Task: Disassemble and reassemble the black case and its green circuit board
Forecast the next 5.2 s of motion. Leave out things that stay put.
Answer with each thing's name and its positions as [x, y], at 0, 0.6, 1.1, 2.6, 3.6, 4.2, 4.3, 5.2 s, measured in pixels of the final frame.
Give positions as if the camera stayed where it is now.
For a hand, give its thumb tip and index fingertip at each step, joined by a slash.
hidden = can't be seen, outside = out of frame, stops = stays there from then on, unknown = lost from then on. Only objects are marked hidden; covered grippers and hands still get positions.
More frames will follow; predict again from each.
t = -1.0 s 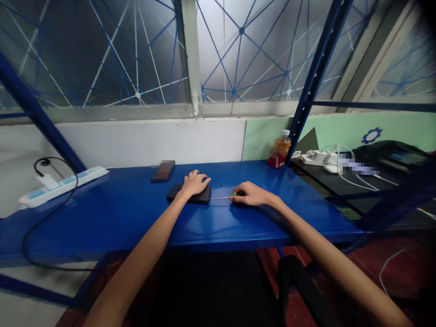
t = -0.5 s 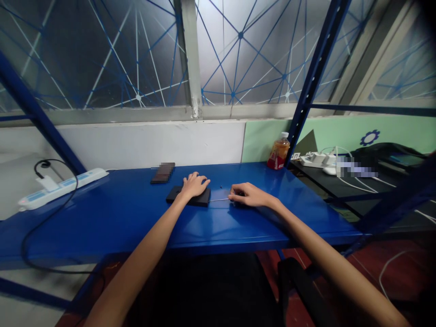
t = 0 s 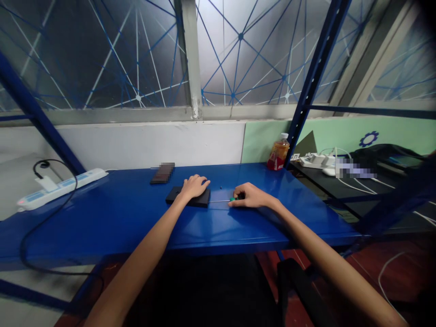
left hand: [210, 180]/[207, 181] [209, 180]/[207, 181] [209, 180]/[207, 181] [209, 181]/[207, 181] [209, 180]/[207, 180] [210, 180]/[208, 181] [210, 180]/[208, 181] [203, 174]/[202, 180]
right hand: [230, 204]/[239, 203] [229, 204]/[240, 204] [229, 204]/[241, 204] [229, 204]/[242, 203] [229, 203]/[237, 200] [228, 196]/[236, 200] [229, 195]/[237, 201] [225, 197]/[233, 195]

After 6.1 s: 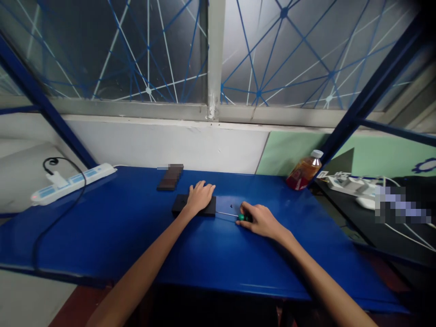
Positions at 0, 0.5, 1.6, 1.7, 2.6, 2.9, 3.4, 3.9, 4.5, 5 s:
green and black screwdriver: [241, 217] [240, 215] [241, 213] [239, 215] [253, 203] stops
left hand: [213, 187]/[212, 188] [217, 188]/[219, 188] [223, 194]/[222, 192] [222, 193]/[222, 193] [228, 202]/[230, 200] [228, 201]/[229, 202] [229, 199]/[230, 197] [227, 198]/[229, 197] [210, 216]/[215, 200] [211, 216]/[215, 198]
right hand: [237, 221]/[242, 215] [236, 220]/[246, 217] [236, 216]/[244, 217] [236, 218]/[244, 216] [249, 205]/[255, 207] [250, 205]/[256, 207] [251, 204]/[257, 207] stops

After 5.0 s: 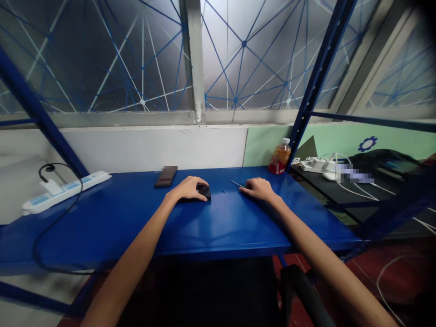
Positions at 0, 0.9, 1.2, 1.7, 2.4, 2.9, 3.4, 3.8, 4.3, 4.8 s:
green and black screwdriver: [244, 187] [243, 187] [243, 187] [243, 187] [243, 186] [240, 188] [229, 195] [228, 195] [227, 196] [230, 193]
black case shell: [193, 195] [197, 196] [197, 197] [199, 196] [201, 201] stops
left hand: [207, 200]/[209, 187] [211, 201]/[213, 188] [210, 189]/[212, 185] [199, 200]/[209, 192] [209, 196]/[211, 191] [210, 191]/[213, 188] [206, 189]/[207, 187] stops
right hand: [240, 188]/[248, 190] [240, 188]/[248, 190] [239, 188]/[247, 187] [241, 185]/[246, 180] [240, 187]/[246, 185] [239, 190]/[240, 185] [227, 199]/[228, 198] [227, 198]/[232, 199] [227, 197]/[230, 198] [230, 194]/[233, 196]

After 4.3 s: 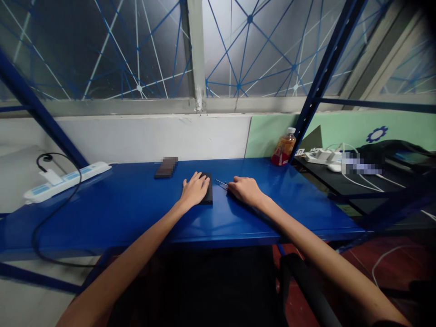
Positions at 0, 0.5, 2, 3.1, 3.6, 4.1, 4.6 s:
green and black screwdriver: [228, 186] [231, 184] [235, 176] [234, 179] stops
black case shell: [204, 190] [204, 190] [204, 190] [203, 188] [202, 188] [199, 190] [187, 191]
left hand: [208, 179]/[208, 178] [209, 179]/[208, 178] [221, 178]/[223, 175] [200, 177]/[202, 172] [200, 191]/[202, 175] [197, 194]/[201, 179] [187, 192]/[193, 179]
right hand: [228, 187]/[231, 189] [231, 185]/[235, 187] [234, 177]/[235, 175] [199, 190]/[214, 189] [204, 198]/[204, 182] [205, 210]/[202, 186] [206, 208]/[203, 189]

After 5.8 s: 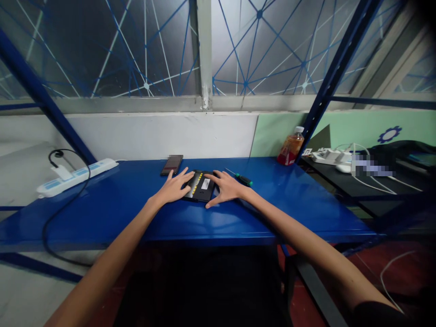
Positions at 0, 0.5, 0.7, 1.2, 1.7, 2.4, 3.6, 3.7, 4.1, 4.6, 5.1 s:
green and black screwdriver: [240, 177] [240, 177] [240, 177] [240, 177] [240, 177] [240, 177] [240, 177] [240, 177] [240, 177] [239, 176] [239, 148]
black case shell: [191, 185] [194, 184] [210, 178] stops
green circuit board on metal tray: [204, 186] [204, 187] [205, 187] [206, 185] [203, 177] [201, 180] [214, 193] [216, 196] [214, 197] [214, 196] [214, 192]
left hand: [188, 186]/[197, 174] [192, 189]/[201, 182] [201, 200]/[206, 191] [207, 199]/[212, 192] [201, 179]/[200, 176] [189, 174]/[191, 170] [198, 183]/[199, 186] [200, 187]/[201, 190] [198, 187]/[199, 189] [199, 187]/[198, 190] [201, 185]/[201, 186]
right hand: [210, 209]/[205, 175] [206, 207]/[203, 175] [206, 206]/[204, 176] [207, 202]/[205, 174] [213, 178]/[213, 163] [217, 169]/[216, 164] [228, 179]/[229, 186] [230, 183]/[231, 191] [229, 185]/[227, 186] [239, 184]/[245, 182] [235, 148]/[241, 152]

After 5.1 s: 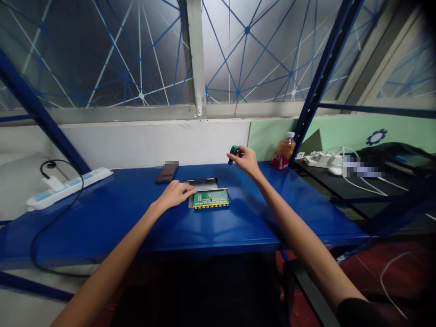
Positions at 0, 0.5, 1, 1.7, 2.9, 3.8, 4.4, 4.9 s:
green and black screwdriver: [232, 154] [228, 160] [226, 159] [224, 166] [220, 165] [219, 166] [224, 162] [223, 166]
left hand: [196, 192]/[197, 192] [211, 201]/[214, 186] [212, 193]/[213, 185] [213, 186]/[211, 185] [212, 185]/[212, 185] [211, 186]/[211, 186] [214, 185]/[214, 185] [204, 185]/[206, 180]
right hand: [229, 154]/[235, 157] [224, 158]/[230, 163] [224, 156]/[230, 161] [229, 154]/[232, 159] [227, 156]/[229, 160] [223, 160]/[225, 157] [227, 156]/[230, 151] [225, 157]/[226, 154]

